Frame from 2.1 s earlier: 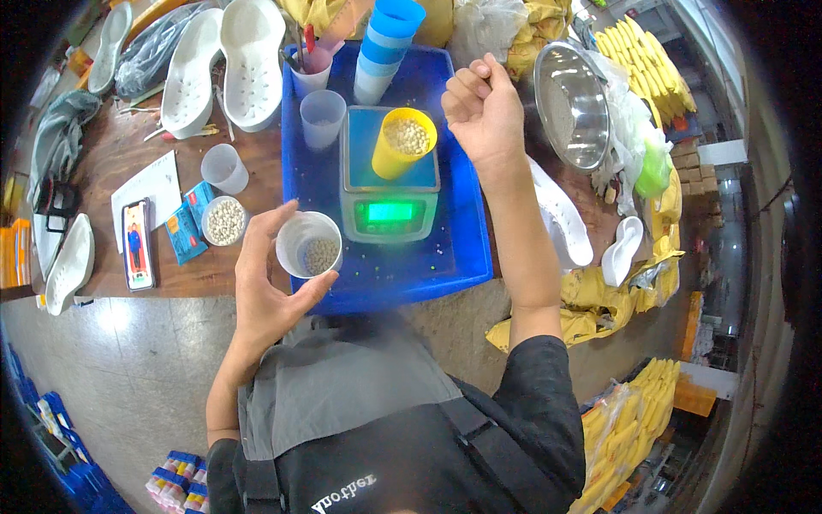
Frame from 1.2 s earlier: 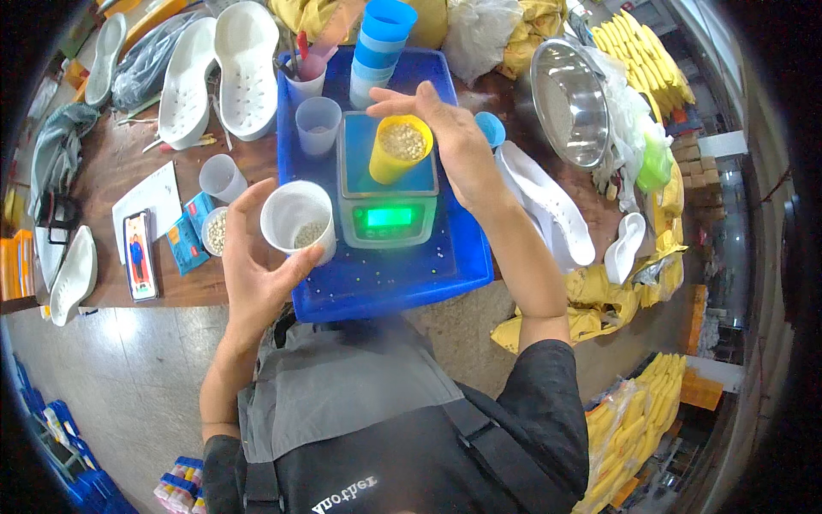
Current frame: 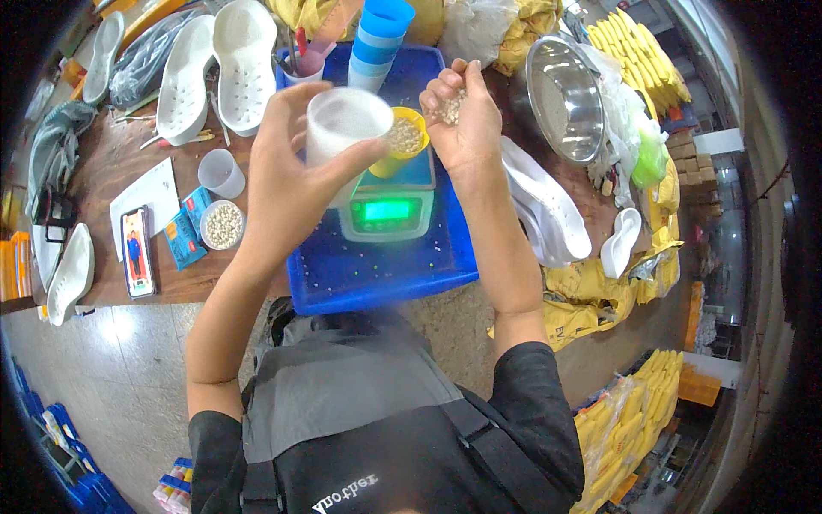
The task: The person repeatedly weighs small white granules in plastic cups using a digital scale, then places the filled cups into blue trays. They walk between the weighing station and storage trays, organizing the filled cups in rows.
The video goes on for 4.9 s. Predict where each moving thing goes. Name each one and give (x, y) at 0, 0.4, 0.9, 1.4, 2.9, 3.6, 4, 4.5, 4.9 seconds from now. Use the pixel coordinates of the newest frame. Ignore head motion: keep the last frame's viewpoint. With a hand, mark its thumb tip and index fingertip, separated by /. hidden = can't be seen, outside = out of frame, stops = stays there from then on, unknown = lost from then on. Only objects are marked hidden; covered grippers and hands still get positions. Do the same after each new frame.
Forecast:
white plastic cup: (347, 139) (314, 192) (311, 217) (313, 219) (314, 220) (319, 221) (336, 204) (332, 221) (351, 264)
left hand: (383, 148)/(329, 91) (342, 205)/(295, 155) (334, 228)/(291, 177) (341, 236)/(299, 179) (343, 238)/(299, 182) (348, 240)/(304, 182) (359, 230)/(323, 169) (353, 249)/(315, 180) (358, 293)/(349, 229)
right hand: (474, 61)/(454, 64) (470, 43)/(448, 60) (476, 47)/(457, 59) (461, 44)/(440, 59) (451, 48)/(428, 62) (468, 48)/(448, 61) (370, 88)/(357, 115) (340, 274)/(319, 239) (399, 173)/(410, 103)

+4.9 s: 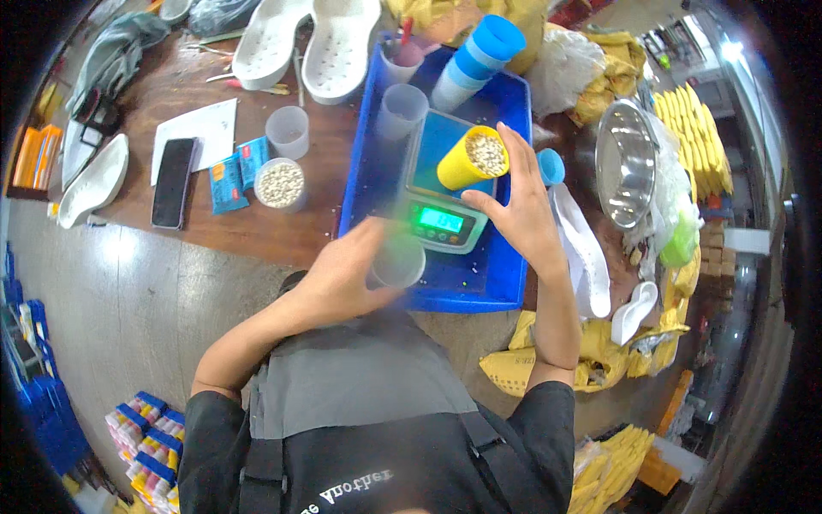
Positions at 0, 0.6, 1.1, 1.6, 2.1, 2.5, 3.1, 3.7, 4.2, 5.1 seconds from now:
yellow cup of granules: (474, 158) (370, 213) (306, 232) (312, 233) (271, 281) (256, 347) (242, 392) (231, 401) (161, 387) (59, 362)
white plastic cup: (397, 261) (381, 265) (381, 265) (381, 265) (381, 265) (381, 265) (381, 265) (388, 264) (131, 353) (31, 302)
clear cup full of granules: (280, 185) (280, 185) (288, 184) (284, 186) (231, 245) (218, 324) (207, 378) (200, 397) (140, 384) (58, 374)
translucent cup with a few granules: (401, 112) (401, 112) (401, 112) (401, 112) (418, 195) (405, 315) (404, 120) (396, 114) hidden hidden
left hand: (395, 291)/(406, 227) (276, 220)/(245, 172) (296, 222)/(291, 205) (293, 218)/(291, 208) (233, 292)/(228, 282) (222, 357)/(216, 352) (219, 396)/(215, 398) (214, 408)/(210, 409) (152, 391)/(147, 393) (60, 371)/(59, 373)
right hand: (469, 189)/(499, 128) (381, 250)/(395, 155) (319, 237)/(315, 200) (396, 146)/(425, 101) (426, 239)/(422, 155) (414, 349)/(393, 259) (400, 131)/(431, 83) (417, 241)/(415, 214) (173, 299)/(166, 270) (38, 292)/(38, 289)

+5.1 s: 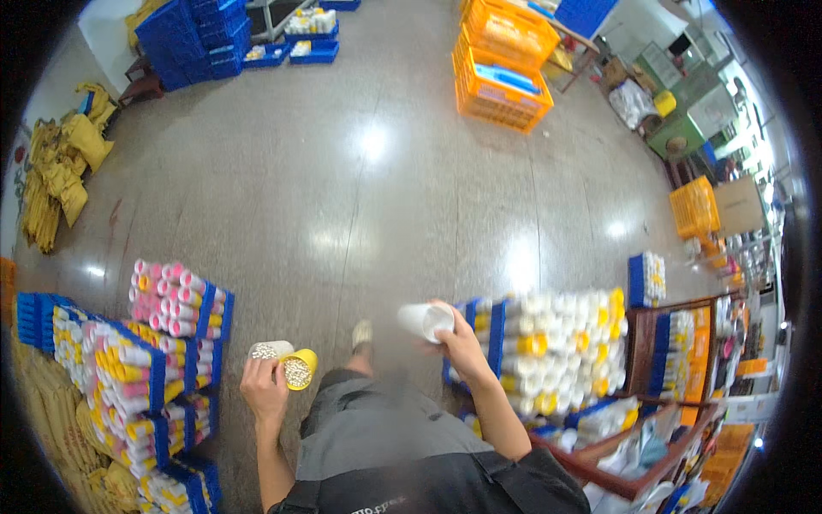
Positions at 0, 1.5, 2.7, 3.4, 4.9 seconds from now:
yellow cup of granules: (299, 369) outside outside outside outside
white plastic cup: (425, 321) outside outside outside hidden
clear cup full of granules: (271, 352) outside outside outside outside
left hand: (280, 366)/(276, 364) outside outside outside outside
right hand: (438, 335)/(434, 306) outside outside outside outside

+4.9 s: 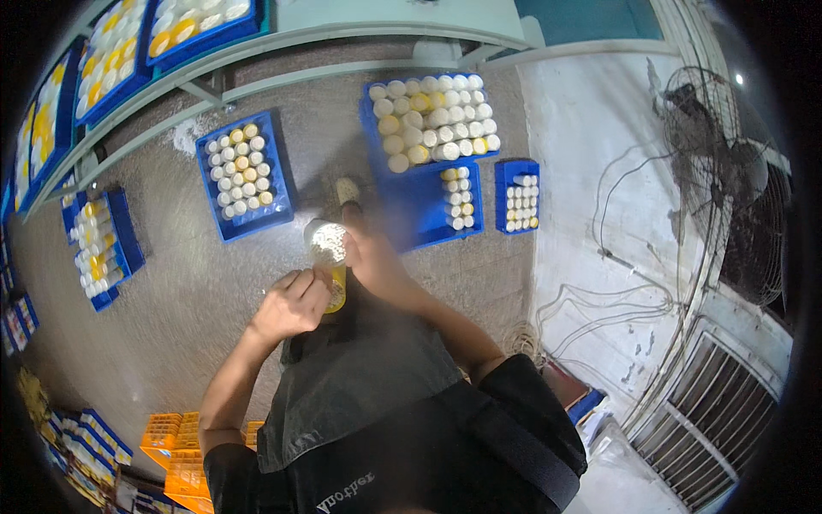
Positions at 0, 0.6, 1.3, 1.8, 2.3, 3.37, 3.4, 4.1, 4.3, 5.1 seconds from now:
yellow cup of granules: (333, 290) (382, 175) (405, 125) (403, 123) (403, 126) (431, 152) (431, 151) (467, 149) (453, 136) (421, 126)
clear cup full of granules: (326, 242) (447, 170) (438, 162) (427, 165) (429, 165) (434, 155) stops
left hand: (314, 290)/(320, 280) (366, 167)/(364, 165) (396, 120)/(391, 121) (394, 116)/(390, 118) (393, 119)/(389, 120) (404, 152)/(402, 153) (403, 153)/(401, 153) (406, 157)/(410, 134) (403, 158)/(407, 135) (399, 162)/(404, 138)
right hand: (345, 237)/(344, 225) (455, 181)/(449, 182) (440, 169)/(441, 170) (430, 172)/(432, 177) (433, 171)/(433, 177) (419, 160)/(439, 145) (419, 159)/(439, 144) (456, 152)/(479, 140) (445, 143)/(466, 128) (416, 137)/(428, 115)

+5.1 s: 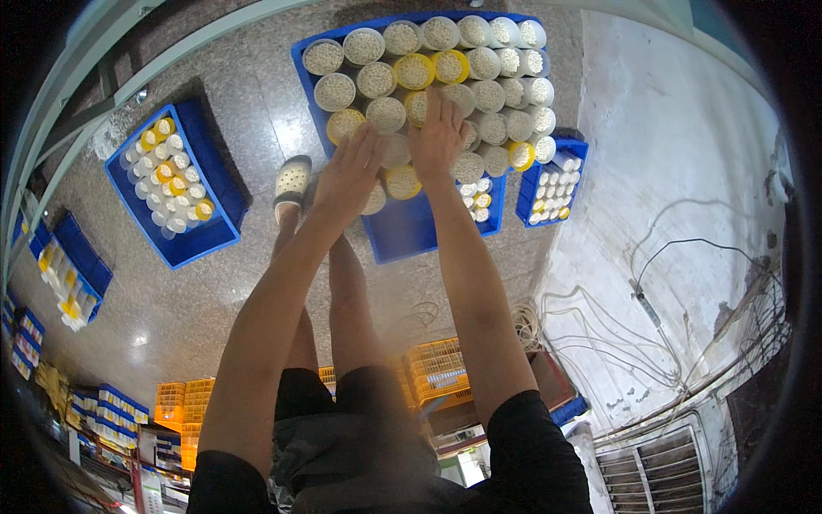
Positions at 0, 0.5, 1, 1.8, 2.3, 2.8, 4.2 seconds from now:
yellow cup of granules: (419, 108) (424, 106) (425, 102) (228, 429) (136, 464) (120, 458) (79, 432)
left hand: (374, 179)/(383, 137) (290, 261)/(277, 233) (304, 322)/(298, 313) (228, 418)/(199, 406) (141, 458)/(129, 460) (119, 454)/(120, 457) (77, 431)/(80, 434)
right hand: (409, 126)/(432, 88) (428, 131)/(436, 106) (416, 121)/(436, 88) (247, 433)/(227, 435) (144, 468)/(131, 470) (122, 459)/(118, 461) (65, 422)/(65, 423)

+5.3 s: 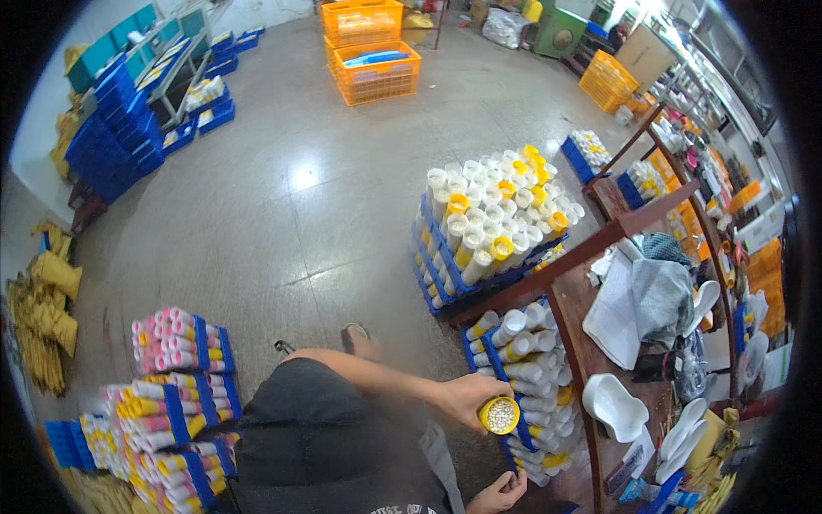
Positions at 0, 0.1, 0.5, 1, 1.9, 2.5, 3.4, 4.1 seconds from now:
yellow cup of granules: (497, 414) (506, 439) (505, 467) (450, 419) (471, 474) outside (622, 511) (627, 513)
left hand: (481, 434)/(511, 400) (492, 458)/(518, 424) (494, 484)/(516, 452) (446, 439)/(460, 402) (459, 487)/(487, 458) outside outside/(631, 500) outside/(638, 496)
right hand: (508, 474)/(520, 473) (519, 486)/(532, 483) (516, 491)/(530, 488) (479, 464)/(494, 460) (465, 510)/(481, 505) outside outside (692, 501)/(695, 499)

